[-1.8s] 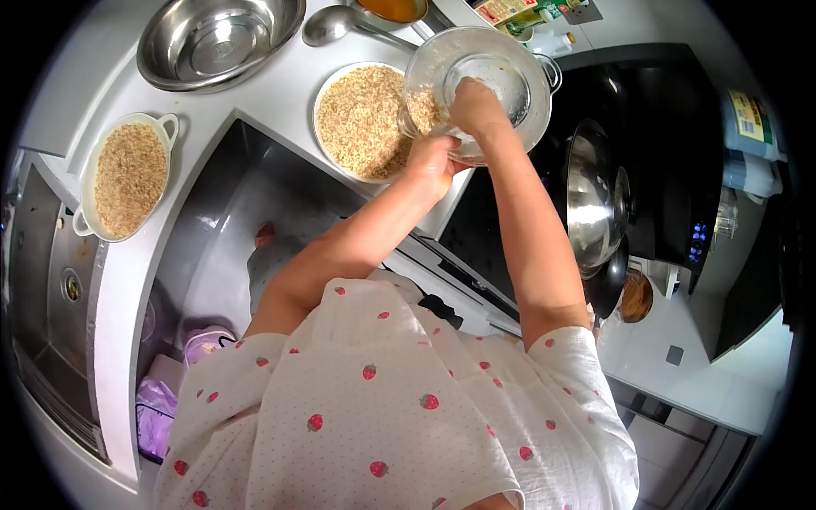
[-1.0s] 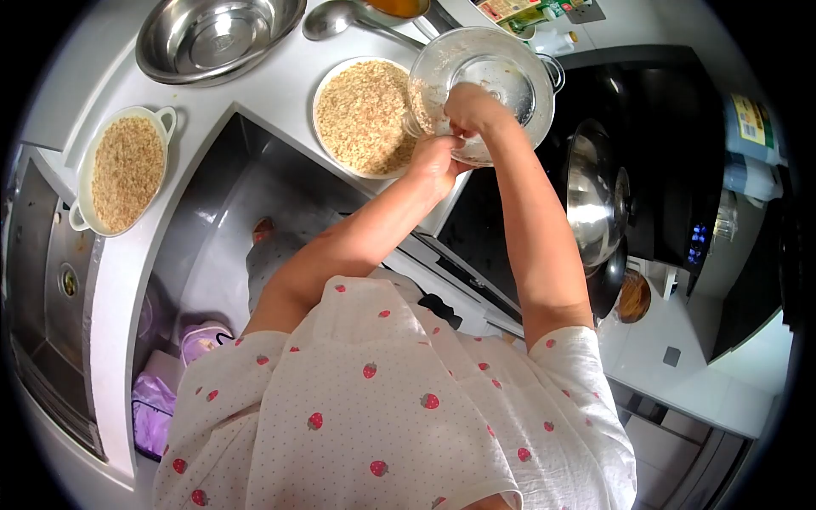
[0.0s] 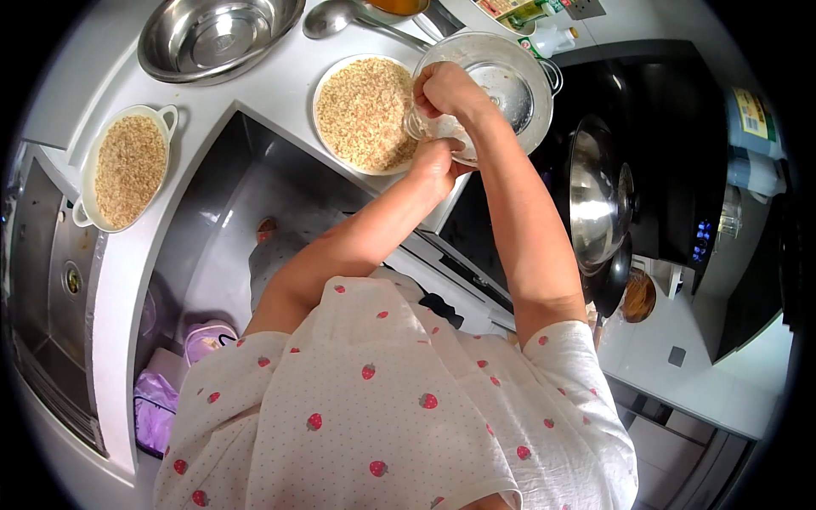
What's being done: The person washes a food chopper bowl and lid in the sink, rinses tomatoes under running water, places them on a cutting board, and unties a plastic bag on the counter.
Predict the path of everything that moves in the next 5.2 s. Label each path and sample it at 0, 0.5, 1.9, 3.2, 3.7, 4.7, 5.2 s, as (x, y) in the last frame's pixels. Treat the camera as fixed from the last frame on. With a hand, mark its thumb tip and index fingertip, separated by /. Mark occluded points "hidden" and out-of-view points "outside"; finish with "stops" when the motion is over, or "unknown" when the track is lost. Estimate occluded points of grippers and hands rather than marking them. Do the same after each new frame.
clear glass chopper bowl: (482, 98) (489, 107) (487, 108) (401, 138) (59, 394) (47, 325) (71, 295)
left hand: (461, 143)/(462, 132) (469, 150)/(467, 134) (464, 152)/(463, 129) (343, 227)/(302, 140) (99, 414)/(72, 390) (62, 342)/(60, 338) (76, 321)/(79, 321)
right hand: (422, 97)/(421, 103) (451, 120)/(453, 125) (440, 119)/(447, 126) (617, 229)/(656, 204) unknown

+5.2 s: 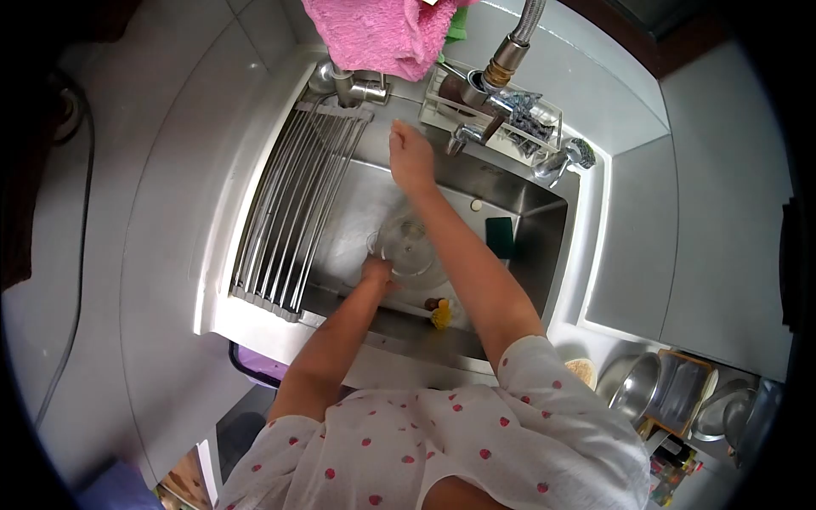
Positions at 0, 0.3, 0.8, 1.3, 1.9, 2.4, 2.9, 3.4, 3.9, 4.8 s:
clear glass chopper bowl: (413, 245) (410, 242) (410, 242) (410, 242) (410, 242) (410, 242) (412, 242) (415, 218) (425, 214) (414, 231)
left hand: (392, 261)/(381, 251) (384, 231)/(361, 215) (384, 83)/(383, 73) (395, 82)/(391, 75) (391, 133)/(398, 127) (429, 170)/(433, 177) (374, 243)/(362, 240) (405, 240)/(407, 242) (406, 245)/(395, 219) (387, 255)/(368, 232)
right hand: (393, 135)/(394, 122) (385, 113)/(394, 98) (381, 80)/(379, 86) (388, 79)/(384, 83) (410, 150)/(399, 152) (435, 174)/(422, 176) (446, 234)/(447, 237) (458, 229)/(460, 207) (448, 241)/(446, 235) (486, 249)/(500, 239)

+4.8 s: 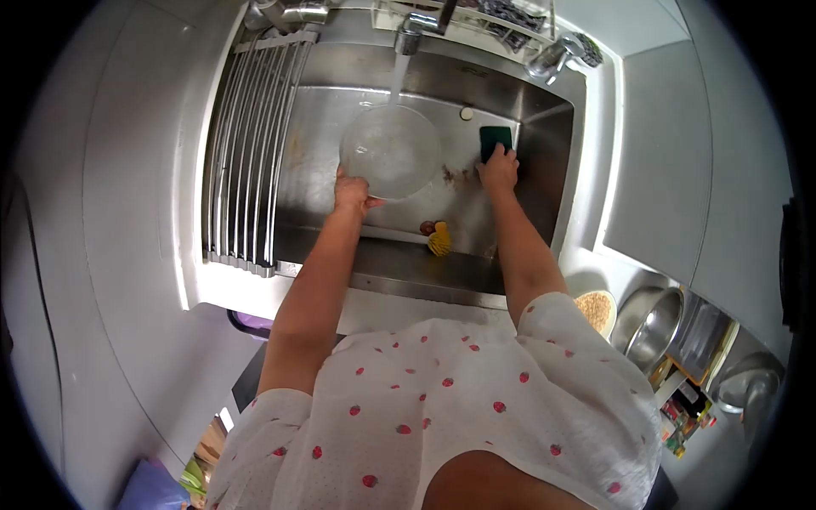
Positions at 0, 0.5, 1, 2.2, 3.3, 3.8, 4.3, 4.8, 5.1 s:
dark green scouring pad: (495, 142) (403, 117) (384, 137) (418, 130) (429, 159) (416, 173) (368, 152) (364, 158) (398, 103)
left hand: (366, 182)/(343, 161) (344, 155)/(339, 140) (355, 176)/(342, 146) (369, 175)/(358, 157) (366, 176)/(351, 151) (366, 174)/(353, 149) (368, 174)/(356, 155) (316, 145)/(348, 139) (341, 153)/(348, 148)
right hand: (483, 163)/(499, 150) (416, 135)/(419, 125) (373, 140)/(376, 137) (417, 144)/(416, 136) (440, 157)/(441, 154) (431, 176)/(432, 172) (369, 157)/(370, 149) (368, 166)/(371, 150) (393, 116)/(397, 104)

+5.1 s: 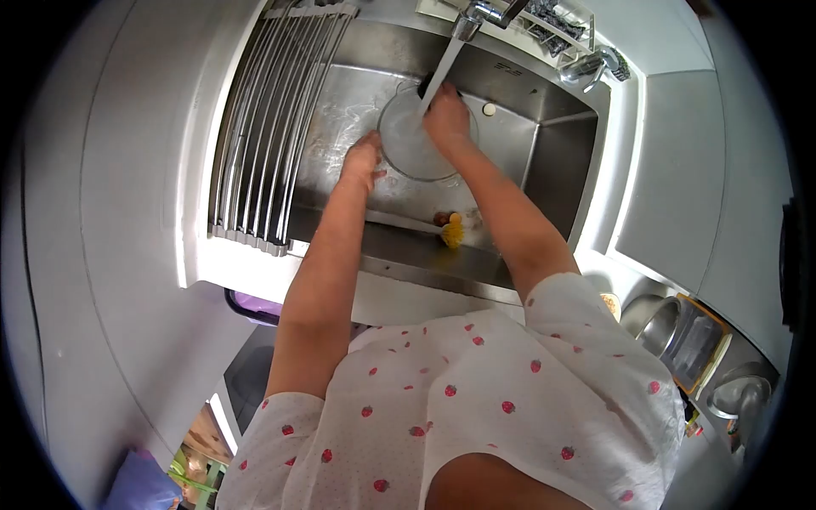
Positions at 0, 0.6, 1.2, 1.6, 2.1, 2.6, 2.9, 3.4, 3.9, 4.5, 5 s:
clear glass chopper bowl: (427, 133) (425, 129) (428, 132) (428, 133) (418, 140) (422, 122) (417, 119) (427, 124) (421, 134) (431, 140) (435, 142)
dark green scouring pad: (431, 89) hidden hidden (478, 178) (459, 196) (468, 180) (456, 190) (441, 194) (446, 197) (418, 115) (396, 152)
left hand: (365, 134)/(371, 129) (396, 157)/(378, 130) (397, 160)/(378, 130) (396, 150)/(384, 140) (392, 166)/(387, 157) (393, 138)/(392, 131) (395, 132)/(388, 118) (384, 131)/(371, 129) (388, 150)/(367, 135) (399, 153)/(377, 134) (401, 149)/(381, 129)
right hand: (423, 102)/(428, 91) (393, 148)/(399, 138) (448, 130)/(448, 128) (469, 142)/(486, 149) (466, 154)/(471, 146) (481, 160)/(492, 123) (471, 163)/(485, 128) (455, 159)/(452, 164) (450, 155)/(451, 166) (424, 141)/(415, 132) (398, 163)/(396, 164)

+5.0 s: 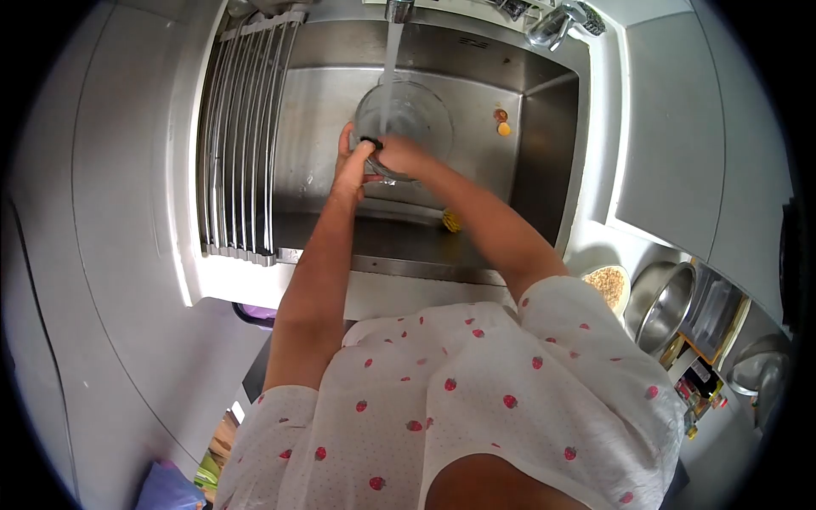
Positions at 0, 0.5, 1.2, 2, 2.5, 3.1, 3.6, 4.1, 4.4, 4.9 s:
dark green scouring pad: (374, 145) (397, 104) (409, 127) (437, 119) (438, 118) (412, 104) (397, 115) (415, 95) (384, 156) (373, 141)
right hand: (377, 156)/(376, 158) (396, 107)/(397, 113) (411, 134)/(405, 127) (438, 143)/(432, 125) (434, 141)/(431, 128) (399, 114)/(397, 119) (405, 116)/(399, 111) (387, 104)/(388, 106) (383, 162)/(376, 155) (413, 149)/(416, 145)

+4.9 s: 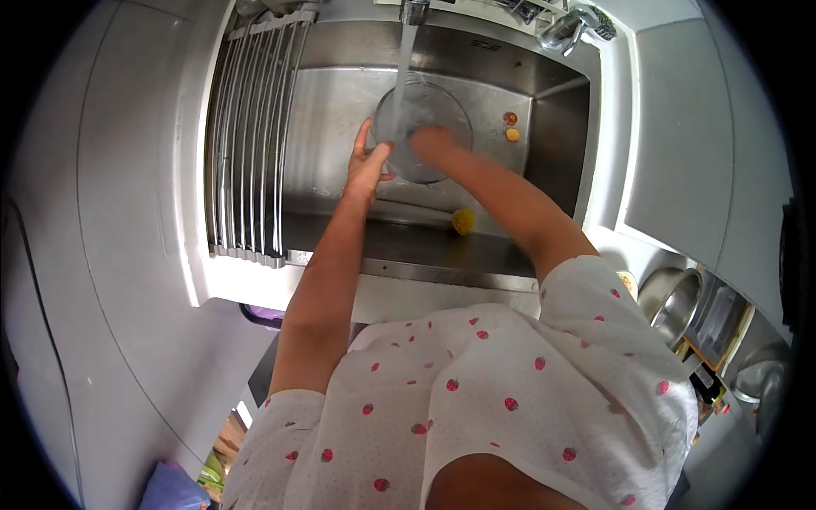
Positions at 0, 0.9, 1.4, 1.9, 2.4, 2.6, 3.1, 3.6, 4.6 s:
clear glass chopper bowl: (422, 131) (420, 123) (421, 126) (423, 126) (425, 129) (422, 127) (411, 120) (405, 123) (398, 120)
dark green scouring pad: (384, 144) (360, 112) (395, 128) (420, 125) (418, 151) (420, 126) (475, 102) (499, 142) (499, 142)
left hand: (391, 143)/(368, 122) (355, 132)/(378, 132) (365, 126)/(376, 133) (388, 133)/(370, 126) (388, 137)/(374, 125) (386, 136)/(368, 130) (378, 137)/(364, 130) (377, 151)/(367, 133) (366, 142)/(358, 119)
right hand: (423, 151)/(426, 148) (366, 139)/(352, 126) (391, 134)/(394, 123) (428, 126)/(420, 118) (414, 157)/(415, 156) (430, 118)/(432, 120) (486, 116)/(500, 99) (431, 152)/(436, 140) (466, 153)/(468, 104)

